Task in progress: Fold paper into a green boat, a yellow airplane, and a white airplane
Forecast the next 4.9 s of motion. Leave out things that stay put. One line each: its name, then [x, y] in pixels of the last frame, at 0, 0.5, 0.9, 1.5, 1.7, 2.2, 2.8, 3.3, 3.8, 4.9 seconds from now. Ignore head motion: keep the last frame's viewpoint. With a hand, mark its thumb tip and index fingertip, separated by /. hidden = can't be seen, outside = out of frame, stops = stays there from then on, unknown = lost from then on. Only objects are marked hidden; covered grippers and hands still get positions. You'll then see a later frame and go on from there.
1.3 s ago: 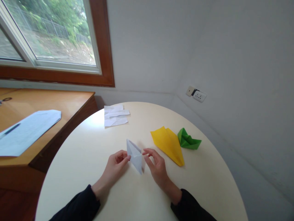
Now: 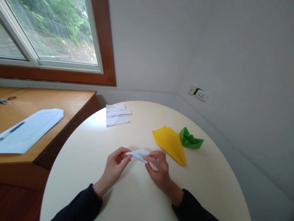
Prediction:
left hand: [133, 155]/[132, 155] [132, 155]/[131, 156] [129, 154]/[131, 155] [130, 156]/[132, 153] [133, 158]/[135, 155] [133, 158]/[134, 156] [133, 157]/[132, 159] [132, 158]/[130, 159] [132, 156]/[129, 159] [140, 153]/[141, 154]
right hand: [148, 159]/[143, 158] [148, 160]/[142, 158] [148, 159]/[143, 159] [148, 159]/[144, 158] [148, 160]/[144, 159] [146, 161]/[143, 162] [146, 162]/[143, 164] [146, 163]/[144, 164] [146, 162]/[144, 164] [144, 154]/[141, 151]

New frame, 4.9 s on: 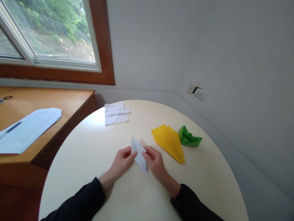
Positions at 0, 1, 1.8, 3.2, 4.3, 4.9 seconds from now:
white folded paper airplane: [139, 153] [137, 142] [139, 136] [136, 140] stops
left hand: [139, 152]/[140, 153] [132, 143]/[137, 136] [135, 141]/[135, 132] [136, 143]/[137, 138] [134, 143]/[139, 141] [134, 145]/[139, 139]
right hand: [143, 152]/[140, 149] [140, 141]/[139, 140] [139, 142]/[146, 126] [140, 142]/[136, 137] [141, 141]/[138, 137] [141, 142]/[138, 135]

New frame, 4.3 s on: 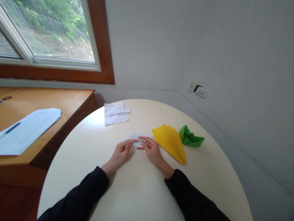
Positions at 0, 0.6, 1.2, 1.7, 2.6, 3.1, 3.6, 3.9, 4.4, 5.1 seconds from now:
white folded paper airplane: [136, 139] [136, 140] [137, 136] [135, 139] [136, 139] [138, 134] [131, 136] [127, 136] [131, 143] [135, 143]
left hand: [134, 144]/[139, 141] [134, 146]/[139, 139] [132, 144]/[128, 130] [135, 144]/[135, 136] [130, 147]/[141, 142] [131, 139]/[121, 126] [132, 138]/[134, 137] [129, 137]/[130, 135] [133, 141]/[133, 136] [135, 143]/[131, 134]
right hand: [141, 141]/[138, 138] [141, 142]/[138, 135] [141, 140]/[139, 136] [142, 143]/[138, 141] [139, 143]/[136, 138] [140, 144]/[138, 134] [129, 159]/[129, 137] [131, 157]/[132, 136] [139, 141]/[139, 132] [134, 150]/[134, 148]

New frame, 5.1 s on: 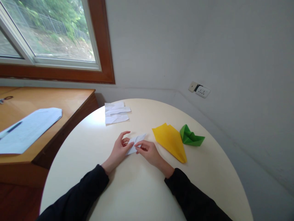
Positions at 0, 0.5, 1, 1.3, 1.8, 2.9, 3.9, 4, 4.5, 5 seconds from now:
left hand: [135, 142]/[131, 133] [136, 143]/[133, 135] [136, 142]/[133, 135] [136, 142]/[134, 136] [136, 145]/[135, 140] [138, 150]/[135, 148] [135, 145]/[136, 146] [135, 145]/[135, 146] [136, 146]/[136, 148] [138, 147]/[136, 147]
right hand: [135, 148]/[135, 147] [137, 151]/[134, 147] [135, 149]/[135, 151] [135, 146]/[135, 149] [136, 146]/[138, 146] [141, 143]/[140, 144] [140, 146]/[142, 144] [140, 146]/[142, 145] [139, 147]/[139, 148] [139, 148]/[136, 150]

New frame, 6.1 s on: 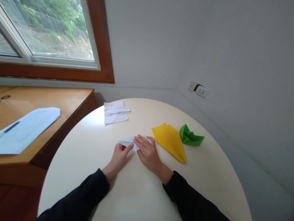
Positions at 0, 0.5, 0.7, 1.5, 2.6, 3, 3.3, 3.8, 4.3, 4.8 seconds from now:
left hand: [134, 143]/[136, 143] [134, 143]/[135, 142] [133, 142]/[131, 141] [137, 146]/[131, 132] [133, 144]/[135, 138] stops
right hand: [141, 147]/[131, 139] [142, 145]/[133, 140] [143, 143]/[135, 138] [144, 142]/[136, 137] [135, 147]/[134, 147] [135, 147]/[134, 149] [136, 147]/[133, 148] [136, 146]/[134, 147] [136, 145]/[133, 145] [136, 146]/[133, 143]

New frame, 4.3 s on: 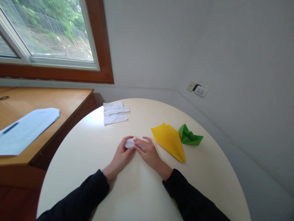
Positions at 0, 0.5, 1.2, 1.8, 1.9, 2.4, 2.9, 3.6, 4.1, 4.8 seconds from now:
left hand: [135, 146]/[134, 138] [134, 146]/[133, 138] [133, 145]/[132, 138] [133, 144]/[130, 137] [133, 144]/[131, 137] [131, 144]/[130, 137] [131, 143]/[129, 137] [129, 140]/[120, 129] [134, 143]/[137, 145] [133, 142]/[134, 148]
right hand: [135, 145]/[133, 145] [136, 146]/[133, 143] [135, 146]/[132, 145] [136, 146]/[133, 146] [137, 145]/[134, 146] [136, 145]/[136, 139] [134, 149]/[134, 140] [136, 145]/[138, 143] [137, 142]/[140, 147] [131, 152]/[133, 155]

